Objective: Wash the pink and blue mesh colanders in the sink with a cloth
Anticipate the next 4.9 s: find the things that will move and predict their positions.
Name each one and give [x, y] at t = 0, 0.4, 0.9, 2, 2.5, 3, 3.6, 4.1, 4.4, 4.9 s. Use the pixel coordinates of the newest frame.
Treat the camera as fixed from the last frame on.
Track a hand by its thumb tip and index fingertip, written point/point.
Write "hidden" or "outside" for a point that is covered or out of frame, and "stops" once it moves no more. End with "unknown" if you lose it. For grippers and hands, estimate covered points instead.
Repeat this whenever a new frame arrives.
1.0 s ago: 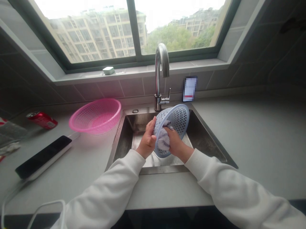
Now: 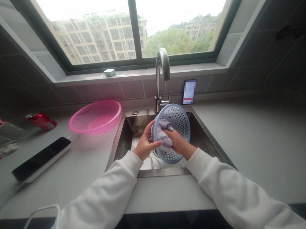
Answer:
white and gray striped cloth: [164, 135] [168, 130] [165, 136] [159, 141] [160, 139] [156, 143] [162, 132] [163, 133] [157, 143] [158, 144]
left hand: [163, 141]/[155, 120] [164, 144]/[159, 122] [160, 142]/[150, 118] [150, 129]/[157, 122] [158, 135]/[153, 120] [152, 131]/[151, 120] [162, 142]/[154, 120] [158, 140]/[155, 121] [151, 133]/[151, 119] [149, 134]/[147, 118]
right hand: [160, 130]/[157, 127] [167, 123]/[165, 123] [161, 130]/[159, 125] [156, 139]/[156, 133] [157, 136]/[156, 130] [155, 140]/[154, 135] [162, 125]/[159, 124] [160, 130]/[157, 128] [154, 138]/[153, 133] [155, 140]/[155, 135]

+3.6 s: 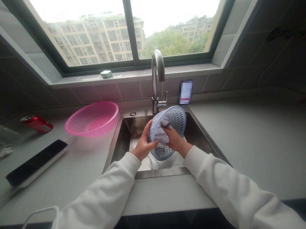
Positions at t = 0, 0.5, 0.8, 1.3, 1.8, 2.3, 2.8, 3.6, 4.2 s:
white and gray striped cloth: [160, 132] [160, 133] [155, 143] [156, 144] [157, 144] [154, 146] [161, 136] [157, 133] [157, 143]
left hand: [159, 142]/[152, 121] [155, 140]/[152, 122] [148, 133]/[148, 120] [146, 134]/[144, 119] [154, 137]/[151, 120] [148, 134]/[148, 120] [157, 139]/[152, 121] [148, 135]/[148, 120] [150, 138]/[144, 118]
right hand: [159, 125]/[156, 125] [157, 130]/[155, 128] [151, 139]/[151, 133] [152, 140]/[153, 136] [151, 140]/[152, 135] [151, 144]/[151, 139] [156, 130]/[155, 127] [157, 130]/[157, 125] [154, 135]/[155, 130]

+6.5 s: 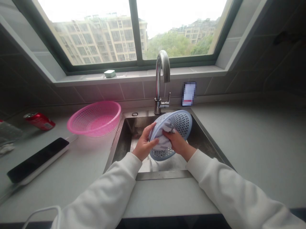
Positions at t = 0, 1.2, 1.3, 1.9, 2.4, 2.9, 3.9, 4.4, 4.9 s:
white and gray striped cloth: [163, 135] [164, 131] [164, 131] [163, 133] [162, 136] [161, 134] [170, 129] [170, 129] [169, 132]
left hand: [158, 139]/[155, 122] [160, 141]/[156, 123] [159, 142]/[156, 123] [162, 141]/[155, 121] [159, 140]/[155, 121] [151, 140]/[147, 118] [161, 146]/[150, 120] [160, 146]/[158, 123] [160, 145]/[149, 120]
right hand: [160, 131]/[159, 126] [164, 127]/[163, 123] [163, 128]/[163, 123] [160, 131]/[162, 124] [159, 133]/[161, 126] [161, 132]/[162, 126] [167, 126]/[166, 121] stops

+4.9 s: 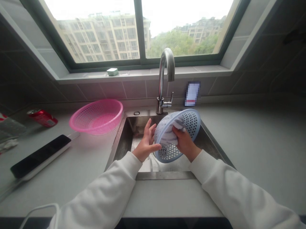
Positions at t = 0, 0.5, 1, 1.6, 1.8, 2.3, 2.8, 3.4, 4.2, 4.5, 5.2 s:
blue mesh colander: [177, 134] [177, 134] [175, 133] [176, 132] [176, 131] [177, 129] stops
white and gray striped cloth: [171, 132] [172, 132] [169, 133] [170, 136] [167, 138] [165, 138] [165, 139] [168, 138] [167, 140] [174, 137] [165, 141]
left hand: [162, 145]/[151, 119] [165, 146]/[159, 123] [164, 149]/[155, 120] [167, 149]/[160, 123] [166, 151]/[158, 122] [167, 151]/[159, 123] [167, 156]/[159, 122] [166, 148]/[159, 124] [164, 145]/[159, 123] stops
right hand: [172, 125]/[169, 122] [174, 123]/[171, 121] [171, 125]/[170, 121] [171, 126]/[169, 123] [167, 130]/[166, 125] [167, 130]/[165, 126] [165, 130]/[163, 127] [167, 132]/[166, 127] [167, 130]/[164, 127] [166, 138]/[169, 128] [167, 131]/[164, 128]

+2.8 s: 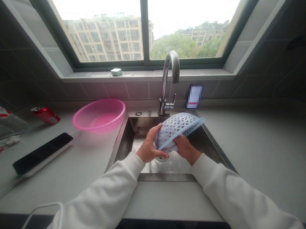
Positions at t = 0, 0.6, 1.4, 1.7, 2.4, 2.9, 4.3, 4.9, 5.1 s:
white and gray striped cloth: [167, 141] [169, 140] [168, 142] [176, 139] [167, 143] [169, 142] [171, 142] [175, 139] [172, 140]
left hand: [169, 158]/[161, 124] [168, 150]/[160, 125] [166, 147]/[161, 125] [167, 150]/[162, 125] [166, 147]/[162, 126] [166, 154]/[162, 125] [167, 151]/[163, 126] [163, 149]/[160, 123] [167, 147]/[162, 126]
right hand: [167, 132]/[164, 129] [169, 134]/[168, 129] [169, 132]/[166, 128] [168, 140]/[171, 130] [169, 133]/[165, 130] [168, 134]/[165, 130] [168, 135]/[167, 129] [170, 139]/[170, 130] [169, 136]/[168, 130]

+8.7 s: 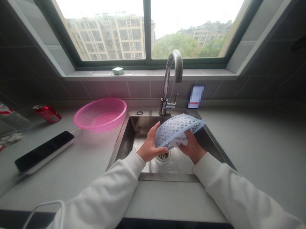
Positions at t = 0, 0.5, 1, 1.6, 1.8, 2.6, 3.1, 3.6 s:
white and gray striped cloth: [178, 139] [181, 139] [178, 137] [172, 142] [173, 141] [175, 142] [171, 142] [171, 141]
right hand: [172, 140]/[174, 129] [173, 139]/[174, 129] [172, 139]/[174, 129] [169, 143]/[169, 133] [168, 141]/[169, 133] [169, 141]/[170, 131] [171, 133]/[168, 128] [168, 140]/[168, 133]

